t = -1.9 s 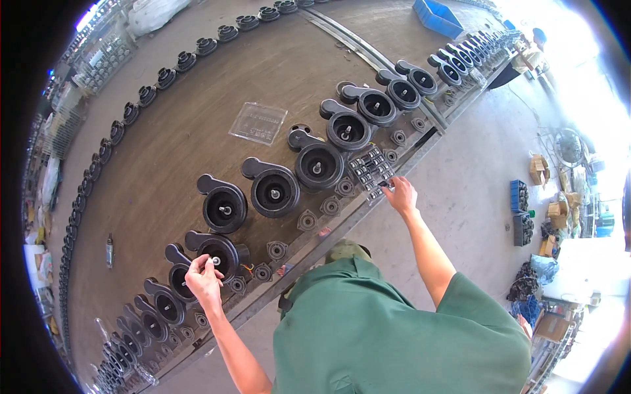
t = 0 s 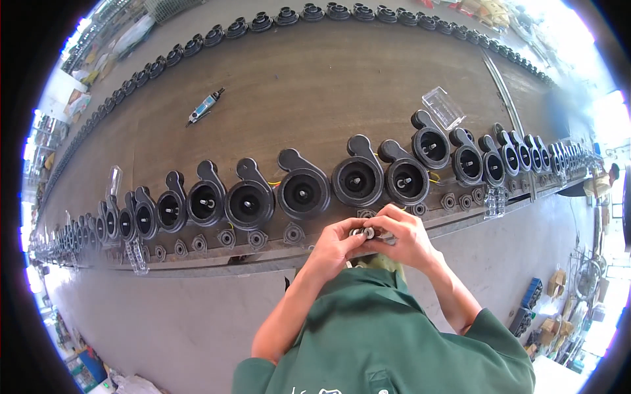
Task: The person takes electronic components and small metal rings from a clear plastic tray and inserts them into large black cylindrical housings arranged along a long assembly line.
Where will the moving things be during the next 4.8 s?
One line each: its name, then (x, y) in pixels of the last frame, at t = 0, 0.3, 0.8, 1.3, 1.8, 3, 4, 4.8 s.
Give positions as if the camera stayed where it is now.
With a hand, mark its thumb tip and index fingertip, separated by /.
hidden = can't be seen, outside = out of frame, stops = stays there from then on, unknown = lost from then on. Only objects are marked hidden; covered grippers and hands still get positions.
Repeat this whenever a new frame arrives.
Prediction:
small metal ring seal: (369, 232) (347, 234) (354, 181) hidden hidden (290, 197) hidden hidden
small metal ring seal: hidden hidden hidden (322, 200) (302, 194) (235, 208) hidden hidden
small metal ring seal: (355, 233) (338, 236) (322, 219) (304, 229) (245, 207) (197, 205) hidden hidden
small metal ring seal: hidden hidden hidden hidden hidden (206, 238) (482, 278) (532, 168)
small metal ring seal: hidden hidden hidden hidden hidden (283, 256) (490, 284) (548, 187)
left hand: (367, 234)/(376, 223) (334, 231)/(348, 224) (309, 216)/(326, 206) (305, 231)/(308, 215) (245, 205)/(251, 206) (203, 225)/(221, 225) (480, 271)/(481, 274) (529, 170)/(525, 168)
right hand: (373, 242)/(374, 224) (352, 239)/(355, 221) (353, 191)/(360, 175) (321, 211)/(322, 196) (307, 202)/(305, 187) (279, 256)/(283, 247) (482, 285)/(490, 275) (545, 189)/(547, 185)

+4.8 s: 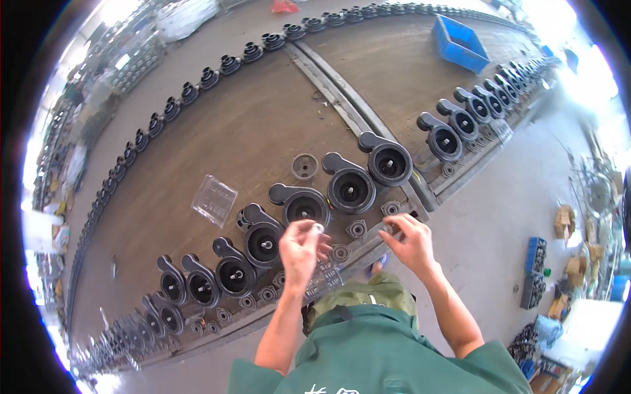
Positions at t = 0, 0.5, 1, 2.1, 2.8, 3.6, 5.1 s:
clear plastic parts tray: (501, 131) (501, 131) (501, 131) (502, 132) (497, 136) (511, 124) (512, 113)
clear plastic tray lid: (501, 129) (501, 129) (501, 129) (510, 128) (506, 131) (516, 123) (516, 111)
small metal ring seal: (317, 229) (303, 214) (307, 215) hidden hidden hidden hidden
small metal ring seal: (389, 229) (351, 190) (354, 191) hidden hidden hidden hidden
left hand: (319, 229)/(319, 225) (300, 212)/(297, 212) (354, 249)/(357, 249) (500, 148)/(495, 148) (492, 146)/(481, 153) (513, 133)/(508, 126) (514, 121)/(509, 117)
right hand: (383, 235)/(389, 223) (351, 198)/(346, 186) (411, 200)/(409, 185) (512, 139)/(510, 139) (507, 132)/(504, 136) (513, 129)/(510, 133) (510, 119)/(506, 120)

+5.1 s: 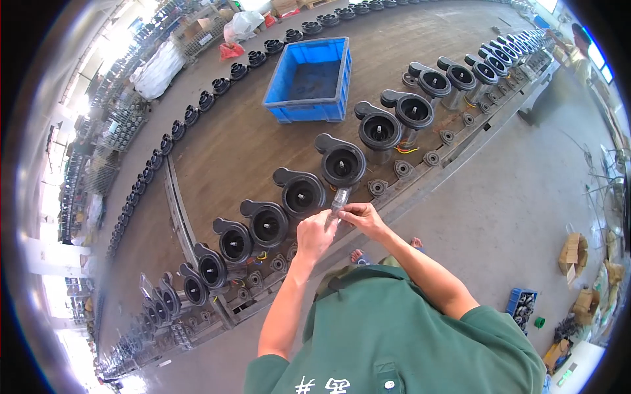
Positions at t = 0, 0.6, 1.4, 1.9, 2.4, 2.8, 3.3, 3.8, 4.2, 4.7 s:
clear plastic parts tray: (339, 202) (341, 199) (353, 222) (355, 222) (355, 220) (347, 219) (350, 218) (354, 216) (347, 218) (344, 217)
clear plastic tray lid: (339, 202) (339, 200) (352, 224) (350, 223) (351, 221) (345, 221) (339, 224) (319, 245) (241, 173) (251, 173)
left hand: (336, 220)/(331, 212) (338, 216)/(334, 217) (373, 243)/(369, 240) (370, 239)/(368, 234) (377, 234)/(376, 227) (363, 238)/(361, 230) (324, 244)/(322, 240) (296, 268)/(297, 269) (219, 215)/(233, 214) (346, 231)/(351, 236)
right hand: (341, 213)/(336, 213) (342, 216)/(343, 213) (374, 240)/(375, 241) (375, 251)/(375, 244) (359, 241)/(350, 224) (347, 233)/(335, 219) (346, 236)/(336, 219) (346, 236)/(336, 219) (364, 234)/(366, 220) (366, 232)/(371, 225)

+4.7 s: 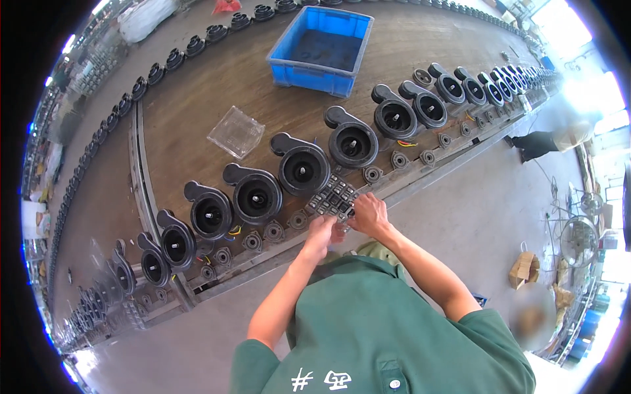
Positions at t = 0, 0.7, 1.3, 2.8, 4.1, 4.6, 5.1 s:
small metal ring seal: hidden hidden hidden hidden (303, 234) (303, 168) (299, 171)
small metal ring seal: hidden hidden hidden (305, 247) (302, 254) (275, 223) (270, 220)
left hand: (334, 214)/(337, 220) (348, 219)/(349, 210) (331, 220)/(336, 220) (302, 232)/(308, 238) (294, 236)/(303, 229) (269, 219)/(270, 220) (262, 215)/(263, 218)
right hand: (353, 218)/(359, 211) (357, 219)/(359, 210) (354, 219)/(356, 215) (337, 218)/(340, 210) (312, 246)/(302, 226) (305, 170)/(305, 164) (302, 166)/(308, 157)

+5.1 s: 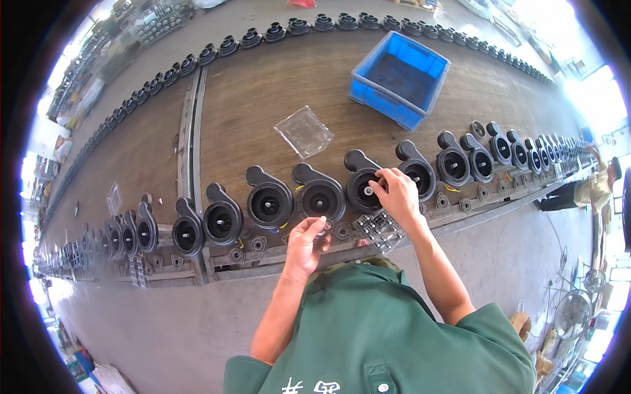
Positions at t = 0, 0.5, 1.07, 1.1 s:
small metal ring seal: (326, 226) (310, 237) stops
left hand: (321, 219)/(321, 222) (300, 226)/(313, 227) (294, 237)/(309, 228) (295, 238)/(308, 229)
right hand: (369, 186)/(374, 179) (327, 205)/(329, 199) (316, 239)/(314, 226) (315, 242)/(312, 229)

